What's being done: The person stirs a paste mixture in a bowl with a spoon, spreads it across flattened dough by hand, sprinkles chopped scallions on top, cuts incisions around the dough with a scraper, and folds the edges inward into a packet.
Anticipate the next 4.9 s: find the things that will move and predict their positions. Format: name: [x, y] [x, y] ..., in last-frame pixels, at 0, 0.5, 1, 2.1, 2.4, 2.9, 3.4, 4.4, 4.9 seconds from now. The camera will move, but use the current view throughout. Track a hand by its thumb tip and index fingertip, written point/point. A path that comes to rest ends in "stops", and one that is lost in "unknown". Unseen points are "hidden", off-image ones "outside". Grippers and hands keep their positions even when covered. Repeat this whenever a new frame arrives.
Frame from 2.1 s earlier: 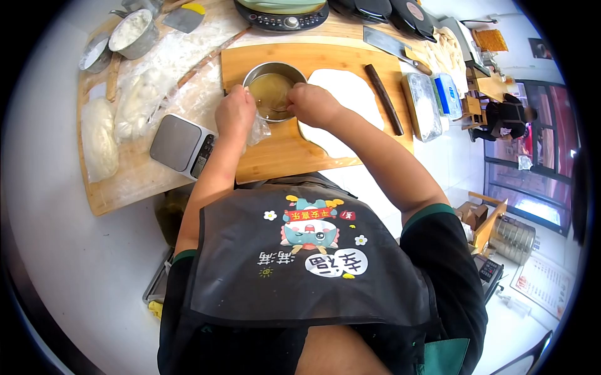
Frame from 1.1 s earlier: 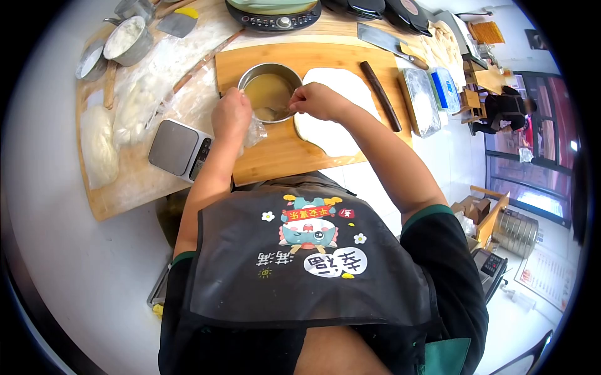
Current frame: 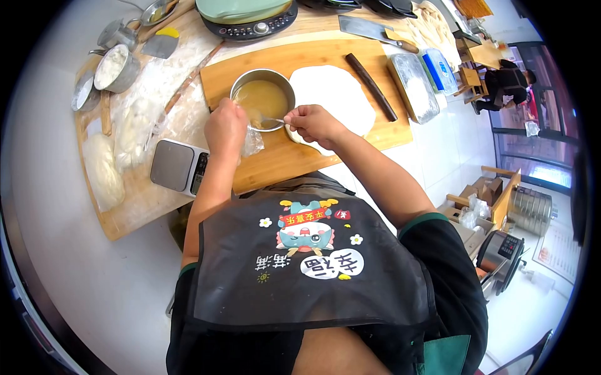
metal spoon: [270, 120] [337, 94] [304, 96] [283, 122] [336, 100] [356, 103] [287, 99] [269, 108] hidden
clear plastic cover: [252, 142] [252, 142] [252, 142] [252, 142] [252, 142] [252, 142] [252, 142] [255, 146] [254, 106]
left hand: [238, 106]/[233, 112] [232, 103]/[229, 111] [237, 102]/[232, 109] [241, 102]/[237, 108] [237, 103]/[232, 109] [231, 103]/[227, 111] [229, 104]/[224, 117] [237, 148]/[236, 145] [219, 85]/[217, 86]
right hand: [286, 120]/[288, 123] [355, 108]/[358, 106] [329, 109]/[329, 106] [308, 126]/[305, 127] [356, 115]/[355, 115] [373, 119]/[374, 115] [309, 104]/[308, 102] [276, 127]/[274, 126] [287, 73]/[291, 83]

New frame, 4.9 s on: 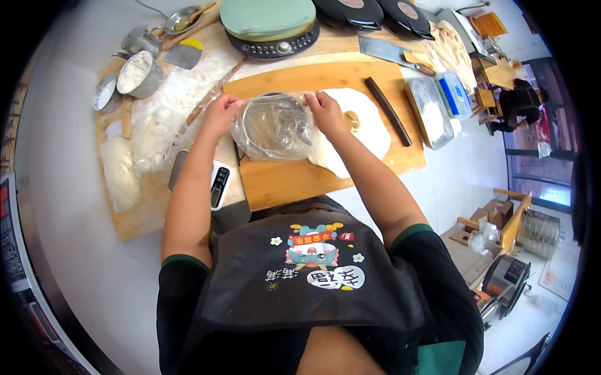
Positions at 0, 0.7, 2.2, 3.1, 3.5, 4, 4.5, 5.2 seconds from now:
metal bowl of paste: [274, 124] [270, 124] [107, 60] [129, 46] [129, 46] [129, 46] hidden hidden
clear plastic cover: [274, 126] [271, 132] [106, 60] [126, 48] [126, 48] [126, 48] hidden hidden
left hand: [241, 103]/[239, 104] [244, 127]/[244, 131] [107, 64]/[106, 67] [88, 89]/[79, 93] [244, 56]/[233, 43] [464, 114]/[459, 113] [456, 101]/[453, 101] [456, 93]/[454, 96]
right hand: [307, 96]/[311, 105] [302, 109]/[298, 115] [276, 157]/[276, 158] [330, 184]/[327, 180] [445, 202]/[442, 198] [485, 132]/[481, 133] [468, 96]/[463, 99] [469, 99]/[460, 100]

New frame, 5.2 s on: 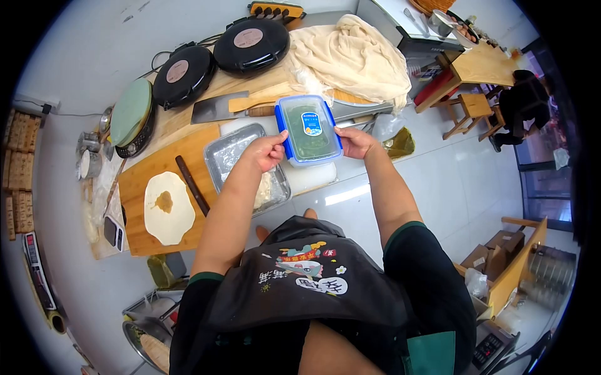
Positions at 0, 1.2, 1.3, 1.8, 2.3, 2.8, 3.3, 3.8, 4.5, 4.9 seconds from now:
scallion container with blue-clip lid: [309, 129] [306, 130] [304, 129] [307, 129] [297, 134] stops
wooden spatula: [255, 101] [255, 101] [255, 101] [255, 101] [255, 101] [255, 101] [248, 98] [304, 18] [257, 15] [261, 14]
left hand: [285, 132]/[283, 136] [278, 137]/[278, 140] [278, 138]/[276, 139] [268, 140]/[263, 128] [201, 195]/[189, 181] [222, 195]/[209, 180] [246, 213]/[231, 203] [254, 110]/[242, 93] [272, 59]/[268, 46] [270, 61]/[266, 49]
right hand: [335, 127]/[323, 132] [330, 134]/[328, 135] [332, 135]/[329, 131] [327, 116]/[332, 111] [331, 103]/[334, 103] [288, 82]/[288, 78] [272, 96]/[269, 91] [311, 37]/[315, 42] [264, 23]/[263, 27] [267, 24]/[265, 27]

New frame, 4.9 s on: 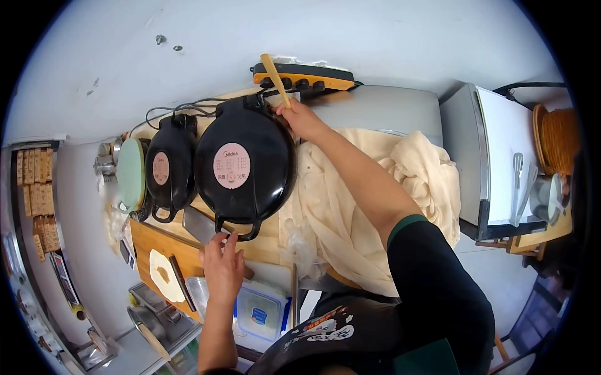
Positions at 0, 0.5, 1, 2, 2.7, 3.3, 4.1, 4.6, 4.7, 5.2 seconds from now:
wooden spatula: [276, 81] [311, 90] [333, 161] [282, 192] [339, 232] [423, 290] hidden hidden hidden [434, 303]
black electric griddle lid: [243, 166] [239, 167] [192, 82] [169, 155] stops
cooked flatbread: hidden hidden [234, 184] [232, 192] [218, 196] [317, 338] [330, 335] [334, 334] [345, 321] [355, 338]
cream cloth: [374, 202] [374, 202] [374, 202] [374, 202] [374, 202] [374, 202] [385, 198] [396, 195] [403, 195] [399, 224]
left hand: [239, 254]/[235, 235] [220, 246]/[222, 237] [124, 58]/[121, 44] [161, 211]/[156, 195] [170, 288]/[161, 278] [324, 296]/[336, 287] unknown
right hand: [280, 109]/[279, 111] [325, 119]/[327, 120] [374, 172]/[369, 156] [296, 191]/[298, 184] [243, 177]/[258, 190] [425, 243]/[425, 258] unknown

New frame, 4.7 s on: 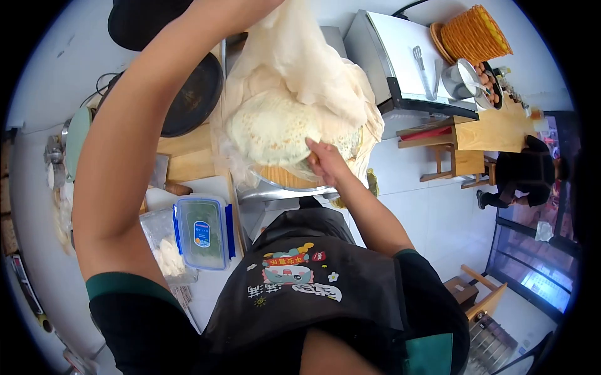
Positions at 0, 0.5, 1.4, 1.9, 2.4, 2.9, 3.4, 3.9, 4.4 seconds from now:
wooden spatula: hidden [379, 173] [377, 126] [336, 94] [331, 112] [331, 112] [331, 112] [331, 112] hidden
black electric griddle lid: [146, 22] [146, 22] [146, 22] [146, 22] [146, 22] [146, 22] [155, 14] [140, 55] [151, 125]
cooked flatbread: [272, 132] [288, 140] hidden hidden hidden hidden hidden hidden hidden
cream cloth: [308, 70] [312, 93] [291, 125] stops
left hand: outside [234, 94]/[234, 91] [246, 197]/[253, 183] [183, 255]/[180, 232] [148, 308]/[137, 301] [153, 310]/[140, 302] [172, 331]/[160, 327] [176, 329]/[163, 326] [196, 353]/[182, 350]
right hand: [308, 140]/[314, 157] [360, 191]/[363, 192] [383, 154]/[387, 145] [348, 116]/[351, 101] [274, 198]/[268, 184] [232, 92]/[232, 80] outside [123, 37]/[131, 28] [164, 163]/[157, 156]

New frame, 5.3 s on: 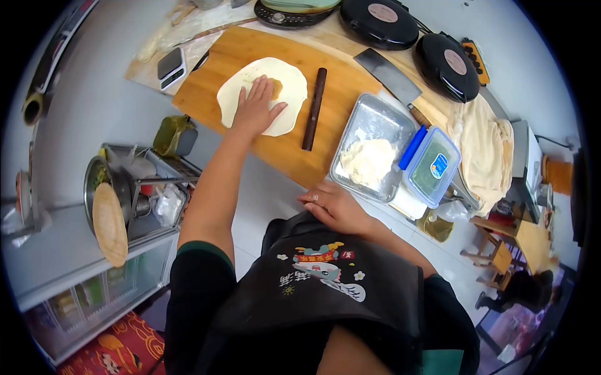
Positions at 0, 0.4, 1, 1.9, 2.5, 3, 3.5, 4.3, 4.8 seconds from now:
left hand: [282, 106]/[268, 83] [255, 133]/[255, 105] [253, 103]/[251, 75] [272, 99]/[276, 71] [242, 115]/[252, 86] [256, 113]/[262, 83] [293, 94]/[291, 65] [272, 106]/[279, 78] [234, 143]/[238, 109]
right hand: [313, 205]/[306, 199] [278, 173]/[278, 160] [266, 161]/[275, 139] [269, 163]/[276, 140] unknown

